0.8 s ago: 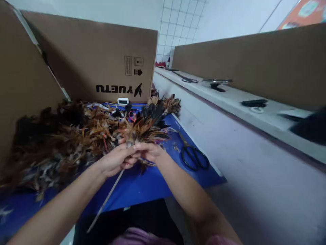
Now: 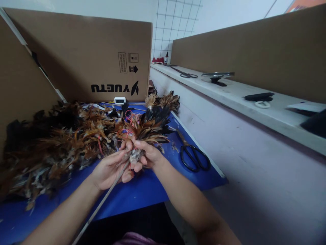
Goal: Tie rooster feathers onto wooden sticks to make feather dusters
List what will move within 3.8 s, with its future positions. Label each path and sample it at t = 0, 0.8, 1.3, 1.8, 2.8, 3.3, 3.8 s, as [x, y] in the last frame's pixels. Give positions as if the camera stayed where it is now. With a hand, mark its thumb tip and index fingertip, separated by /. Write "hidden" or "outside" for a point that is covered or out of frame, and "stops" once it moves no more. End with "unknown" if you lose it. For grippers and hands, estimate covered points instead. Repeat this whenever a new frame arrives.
feather duster on wooden stick: [135, 151] [135, 150] [133, 152] [133, 155] [117, 156] [94, 136] [101, 135]
left hand: [128, 152]/[132, 149] [130, 153]/[130, 152] [128, 151]/[131, 154] [129, 153]/[137, 166] [120, 157]/[114, 167] [100, 136]/[100, 139] [105, 136]/[103, 138]
right hand: [135, 143]/[130, 149] [135, 142]/[130, 149] [134, 146]/[126, 151] [133, 154]/[121, 157] [126, 164]/[118, 154] [147, 169]/[146, 163] [139, 153]/[138, 150]

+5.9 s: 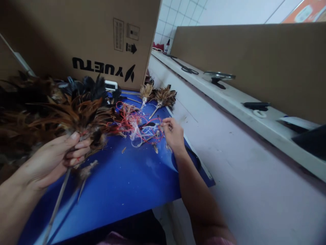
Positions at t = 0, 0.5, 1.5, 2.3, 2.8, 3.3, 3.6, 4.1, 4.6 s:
feather duster on wooden stick: [80, 133] [73, 132] [56, 128] [50, 125] [57, 125] [68, 130] [71, 131] stops
tangle of red and white strings: [139, 125] [136, 126] [128, 130] [128, 130] [133, 121] [139, 123] stops
left hand: [86, 137]/[81, 143] [76, 130]/[77, 137] [62, 128]/[61, 133] [57, 125]/[54, 132] [65, 127]/[59, 135] [76, 133]/[74, 135] [76, 134]/[76, 136] [77, 134]/[74, 138] [78, 133]/[76, 135]

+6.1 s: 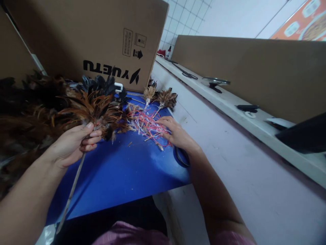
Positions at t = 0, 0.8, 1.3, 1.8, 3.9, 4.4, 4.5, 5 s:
white plastic string: hidden hidden hidden hidden [161, 124] [177, 111] [185, 90] [178, 62]
tangle of red and white strings: [148, 125] [145, 123] [149, 126] [144, 127] [149, 128] [154, 129] stops
right hand: [162, 132]/[154, 123] [149, 148]/[145, 133] [137, 137]/[140, 137] [144, 122]/[144, 124] [164, 124]/[162, 126] [188, 94]/[190, 99] [186, 88]/[189, 94] [183, 52]/[183, 59]

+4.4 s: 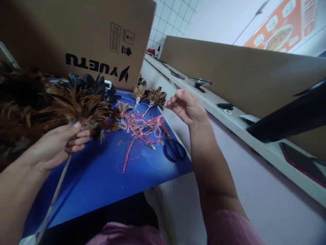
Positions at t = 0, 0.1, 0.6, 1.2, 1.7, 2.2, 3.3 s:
feather duster on wooden stick: hidden hidden [84, 123] [86, 125] [88, 128] [86, 129] [89, 128]
white plastic string: [165, 108] [171, 89] [164, 61] [109, 132] [95, 136] [90, 141] [92, 146]
right hand: [174, 92]/[177, 97] [172, 87]/[176, 92] [168, 51]/[168, 58] [115, 129]/[116, 132] [100, 132]/[102, 134] [94, 137]/[94, 139] [96, 137]/[97, 138]

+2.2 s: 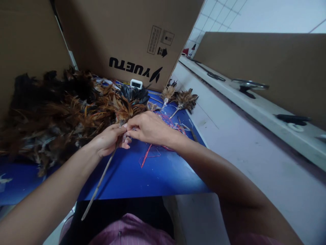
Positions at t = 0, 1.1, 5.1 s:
feather duster on wooden stick: [124, 123] [126, 123] [85, 61]
white plastic string: [125, 135] [127, 139] [80, 135]
left hand: [130, 128]/[131, 131] [135, 129]/[132, 134] [89, 80]/[97, 87]
right hand: [130, 132]/[129, 134] [131, 132]/[130, 133] [168, 116]/[165, 112]

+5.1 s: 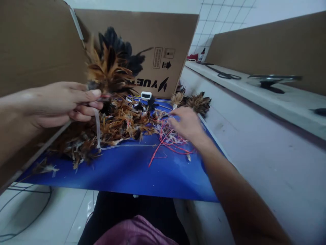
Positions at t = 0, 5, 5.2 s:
feather duster on wooden stick: [102, 88] [109, 115] [115, 116]
white plastic string: [98, 136] [98, 127] [107, 125]
left hand: [104, 99]/[109, 103] [109, 128]/[103, 134] [116, 126]/[111, 131]
right hand: [169, 121]/[167, 117] [145, 136]/[138, 132] [133, 135]/[125, 125]

